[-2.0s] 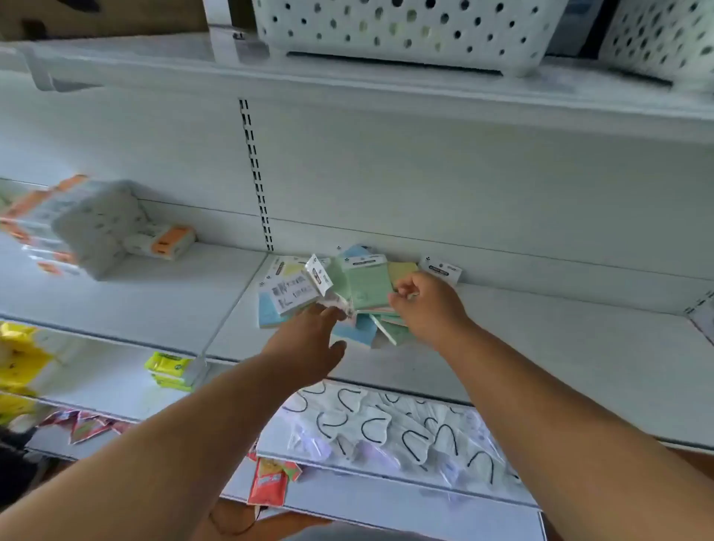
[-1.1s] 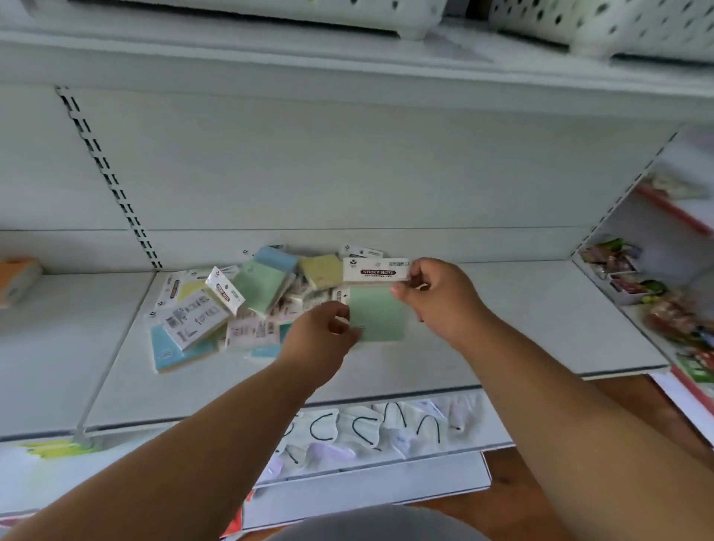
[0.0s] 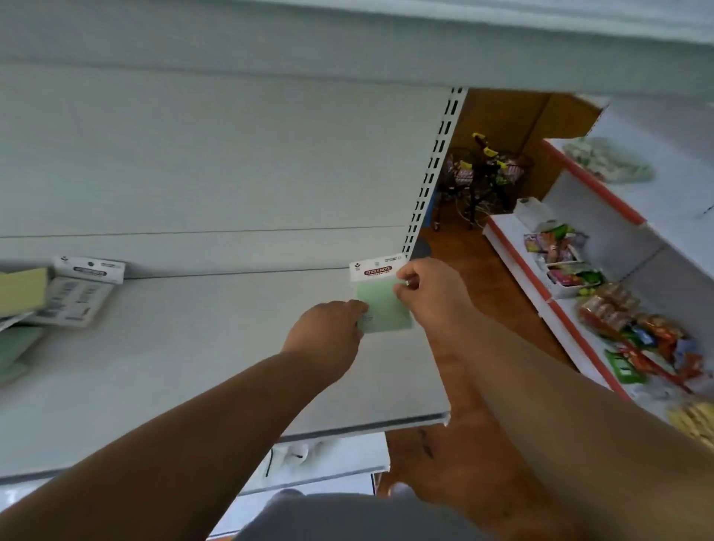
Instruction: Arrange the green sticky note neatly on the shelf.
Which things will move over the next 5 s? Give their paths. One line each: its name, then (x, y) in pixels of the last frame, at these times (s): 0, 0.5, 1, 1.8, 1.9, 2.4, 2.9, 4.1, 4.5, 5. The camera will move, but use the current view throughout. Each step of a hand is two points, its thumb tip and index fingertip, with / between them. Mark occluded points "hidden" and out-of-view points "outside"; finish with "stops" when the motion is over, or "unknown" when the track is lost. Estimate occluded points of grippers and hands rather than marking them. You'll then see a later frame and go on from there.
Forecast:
green sticky note pack: outside outside outside outside outside outside (55, 388) (385, 286) (379, 291) (385, 290)
left hand: (357, 324)/(363, 302) (370, 317)/(369, 298) (236, 425)/(221, 394) outside outside outside outside (370, 311)/(362, 297) (365, 315)/(356, 301) (281, 358)/(275, 340)
right hand: (398, 284)/(400, 275) (394, 282)/(400, 270) (246, 347)/(247, 323) outside outside outside (2, 390)/(22, 382) (404, 275)/(407, 271) (397, 279)/(403, 267) (295, 306)/(304, 300)

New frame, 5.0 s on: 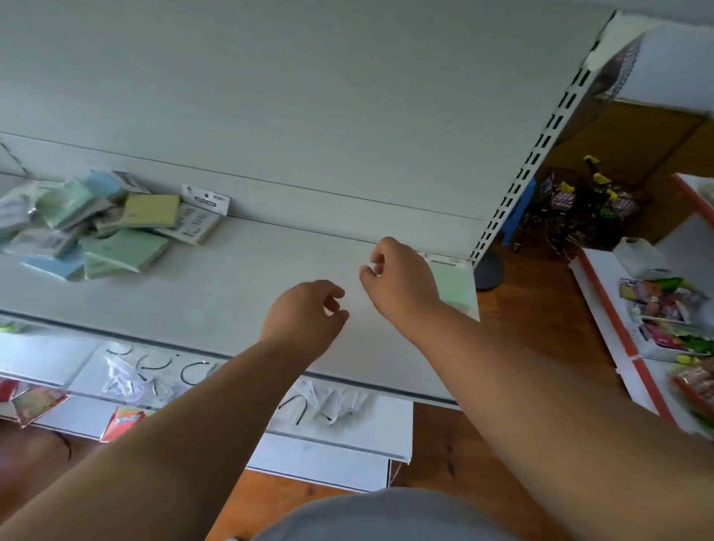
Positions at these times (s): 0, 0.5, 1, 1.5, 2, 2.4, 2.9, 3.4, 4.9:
green sticky note pack: (128, 249) (128, 249) (122, 246) (88, 254) (227, 338) (384, 346) (456, 276) (456, 277) hidden
left hand: (343, 308)/(341, 292) (63, 313)/(68, 297) (93, 259)/(95, 249) (66, 283)/(60, 272) (201, 355)/(193, 340) (349, 366)/(352, 347) (429, 290)/(429, 280) (424, 290)/(419, 277) (70, 280)/(69, 272)
right hand: (365, 265)/(375, 263) (91, 263)/(110, 258) (146, 236)/(179, 228) (128, 256)/(139, 238) (278, 326)/(290, 314) (424, 335)/(438, 323) (482, 269)/(482, 267) (464, 266)/(472, 261) (120, 237)/(125, 249)

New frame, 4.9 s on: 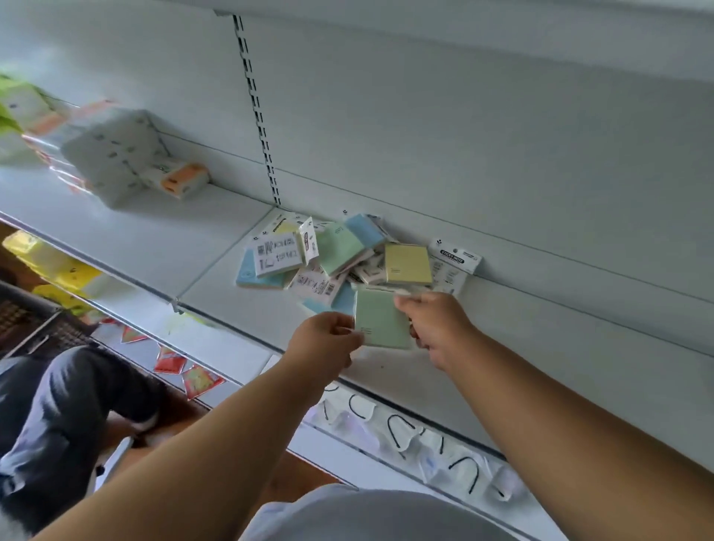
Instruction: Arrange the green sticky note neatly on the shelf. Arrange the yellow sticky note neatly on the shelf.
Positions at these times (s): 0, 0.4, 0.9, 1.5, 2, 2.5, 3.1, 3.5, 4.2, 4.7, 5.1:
green sticky note pack: (383, 318) (485, 345) outside outside outside stops
yellow sticky note pack: (407, 264) (407, 264) (407, 264) (407, 264) (407, 264) (408, 262) (453, 293) (646, 359) (666, 374) stops
yellow sticky note pack: (450, 270) (450, 270) (450, 270) (450, 270) (450, 270) (450, 270) (450, 270) (450, 270) (450, 270) (453, 273) (474, 289)
left hand: (358, 339)/(358, 330) (447, 367)/(451, 360) outside outside (596, 385)/(582, 367) (384, 285)/(372, 270) (427, 310)/(419, 300) (613, 379)/(600, 373) (575, 356)/(563, 355) (445, 293)/(432, 278) (443, 281)/(455, 292)
right hand: (394, 296)/(397, 308) (513, 344)/(521, 346) outside outside (631, 341)/(645, 362) (424, 279)/(429, 269) (475, 297)/(476, 299) (668, 347)/(680, 357) (627, 362)/(629, 370) (490, 304)/(483, 309) (499, 288)/(493, 301)

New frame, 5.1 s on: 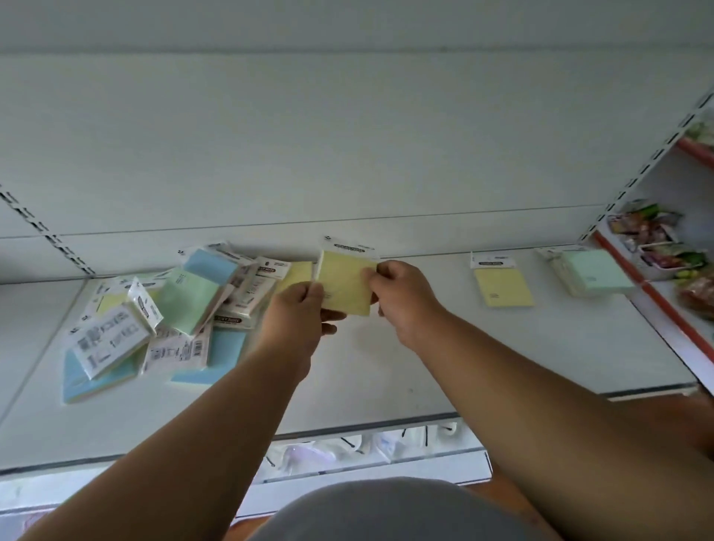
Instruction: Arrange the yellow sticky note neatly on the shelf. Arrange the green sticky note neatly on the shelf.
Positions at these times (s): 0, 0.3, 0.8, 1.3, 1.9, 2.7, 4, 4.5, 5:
yellow sticky note pack: (346, 279) (413, 294) (496, 275) (508, 278) (508, 278) (508, 278) hidden hidden hidden
yellow sticky note pack: (290, 276) (290, 276) (290, 276) (290, 276) (290, 276) (376, 266) (508, 274) stops
green sticky note pack: (186, 300) (186, 300) (186, 300) (186, 300) (186, 300) (186, 300) (186, 300) (183, 299) (202, 317)
left hand: (314, 285)/(329, 291) (393, 313)/(389, 304) (492, 288)/(476, 281) (452, 298)/(435, 286) (288, 326)/(282, 300) (371, 299)/(367, 295) (389, 311)/(385, 305) (182, 346)/(169, 315) (185, 340)/(187, 317)
right hand: (365, 269)/(366, 282) (427, 279)/(435, 279) (515, 260)/(521, 260) (466, 270)/(468, 267) (304, 290)/(294, 291) (392, 289)/(401, 287) (405, 274)/(413, 273) (205, 300)/(216, 295) (236, 305)/(242, 303)

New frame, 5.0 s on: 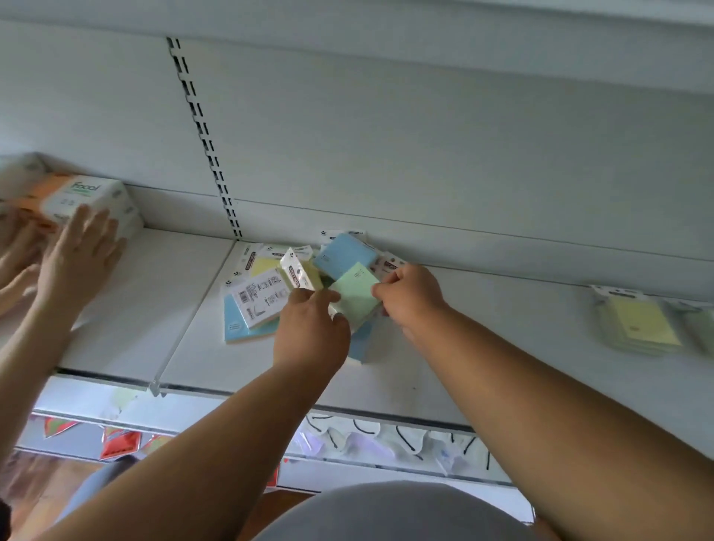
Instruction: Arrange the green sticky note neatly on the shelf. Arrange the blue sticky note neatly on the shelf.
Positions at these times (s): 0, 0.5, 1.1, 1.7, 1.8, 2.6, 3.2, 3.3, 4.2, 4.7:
green sticky note pack: (355, 294) (559, 313) outside outside outside stops
blue sticky note pack: (345, 255) (345, 255) (345, 255) (345, 255) (345, 255) (345, 255) (343, 256) (346, 255) (533, 307) (522, 312)
left hand: (334, 312)/(334, 292) (538, 303)/(539, 292) outside outside/(701, 328) outside/(703, 330) (388, 326)/(385, 328) (343, 299)/(343, 283) (332, 293)/(346, 276) (517, 315)/(508, 300) (513, 325)/(496, 316)
right hand: (374, 290)/(383, 290) (580, 296)/(584, 293) outside outside outside (418, 305)/(425, 301) (362, 268)/(361, 252) (367, 261)/(362, 251) (552, 301)/(562, 293) (541, 302)/(546, 295)

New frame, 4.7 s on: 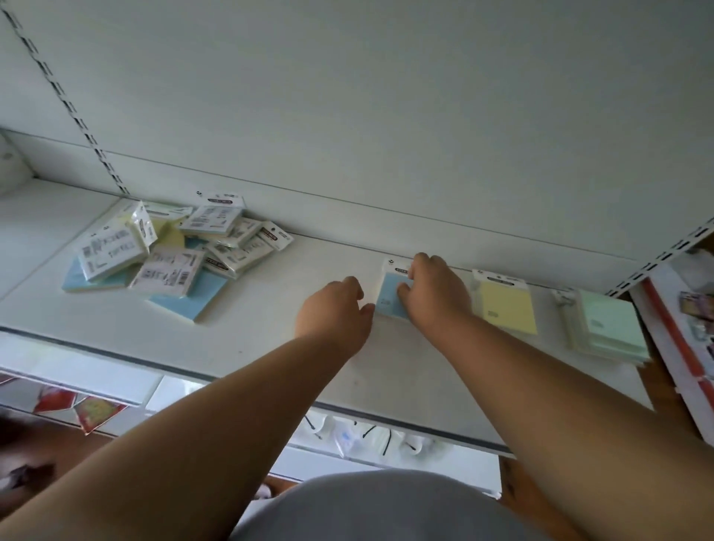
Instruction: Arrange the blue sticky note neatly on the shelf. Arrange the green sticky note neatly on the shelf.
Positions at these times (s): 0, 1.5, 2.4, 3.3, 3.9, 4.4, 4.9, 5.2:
green sticky note pack: (167, 271) (324, 273) (605, 410) stops
blue sticky note pack: (193, 296) (193, 296) (193, 296) (193, 296) (214, 299) (388, 297) (393, 290) (397, 290)
left hand: (368, 299)/(358, 290) (287, 295)/(284, 290) (597, 434)/(568, 423) (261, 303)/(248, 312) (198, 311)/(196, 294) (355, 319)/(370, 293) (358, 314)/(369, 290) (252, 295)/(256, 269)
right hand: (405, 280)/(414, 273) (339, 284)/(340, 290) (631, 404)/(647, 400) (295, 293)/(311, 289) (240, 279)/(249, 292) (412, 288)/(421, 288) (406, 279)/(417, 280) (281, 271)/(285, 276)

